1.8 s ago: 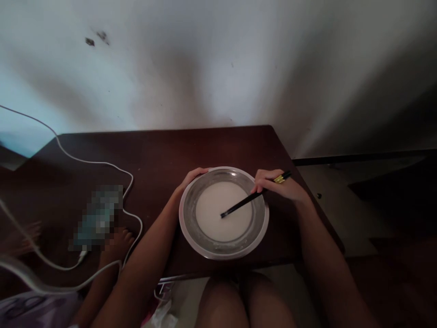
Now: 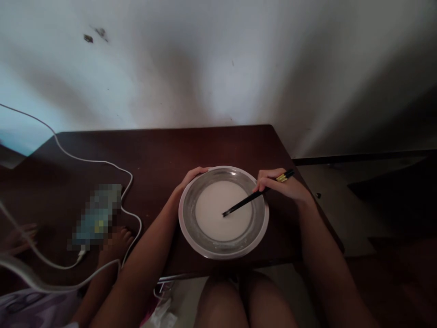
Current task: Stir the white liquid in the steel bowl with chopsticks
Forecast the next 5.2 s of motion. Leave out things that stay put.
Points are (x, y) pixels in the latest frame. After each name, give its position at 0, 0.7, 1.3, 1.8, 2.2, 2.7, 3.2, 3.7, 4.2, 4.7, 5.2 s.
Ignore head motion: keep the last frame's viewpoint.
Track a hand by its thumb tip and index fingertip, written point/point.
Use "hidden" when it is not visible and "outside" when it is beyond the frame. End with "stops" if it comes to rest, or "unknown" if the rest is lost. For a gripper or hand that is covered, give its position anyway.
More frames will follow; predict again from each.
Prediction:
black chopsticks with gold band: (258, 193) (261, 192) (263, 185) (257, 191) (254, 188) (265, 184) (260, 192) (254, 189) (263, 188) (251, 193) (257, 186)

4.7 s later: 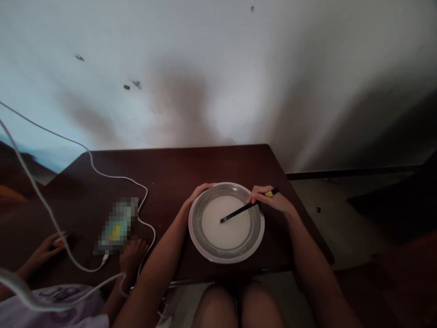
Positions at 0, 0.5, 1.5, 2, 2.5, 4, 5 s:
black chopsticks with gold band: (249, 206) (254, 200) (250, 201) (258, 200) (251, 205) (251, 198) (248, 201)

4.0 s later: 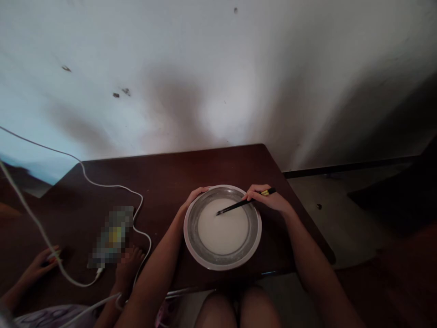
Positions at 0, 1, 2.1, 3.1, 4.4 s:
round steel bowl: (223, 227) (222, 229) (223, 228) (224, 219) (223, 215)

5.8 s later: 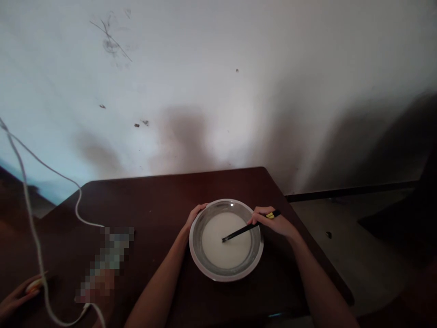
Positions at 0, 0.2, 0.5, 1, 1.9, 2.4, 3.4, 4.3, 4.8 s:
black chopsticks with gold band: (251, 226) (256, 218) (254, 218) (257, 223) (256, 218) (255, 226) (260, 222) (252, 222) (260, 223)
left hand: (207, 206)/(214, 204) (207, 206)/(214, 205) (208, 206)/(214, 205) (185, 216)/(189, 214) (207, 206)/(214, 206) stops

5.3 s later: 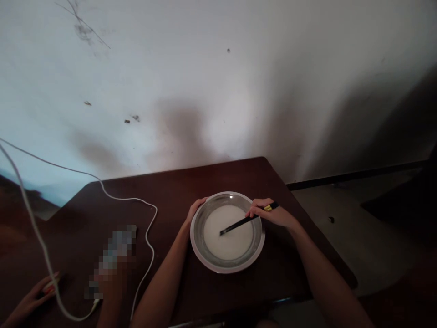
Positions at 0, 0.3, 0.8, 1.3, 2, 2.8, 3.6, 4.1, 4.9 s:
black chopsticks with gold band: (249, 219) (252, 221) (255, 214) (251, 221) (248, 221) (257, 212) (255, 218) (251, 214) (258, 213)

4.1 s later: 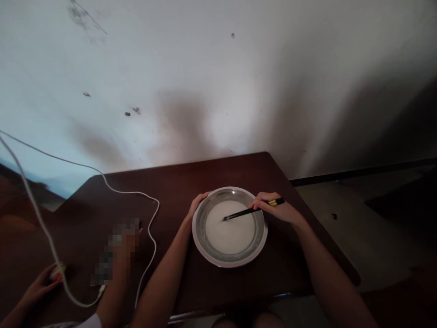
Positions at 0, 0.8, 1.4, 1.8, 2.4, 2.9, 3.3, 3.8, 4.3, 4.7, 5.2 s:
black chopsticks with gold band: (253, 210) (261, 208) (255, 208) (260, 206) (252, 213) (259, 207) (261, 207) (258, 214) (253, 209) (253, 208) (262, 207)

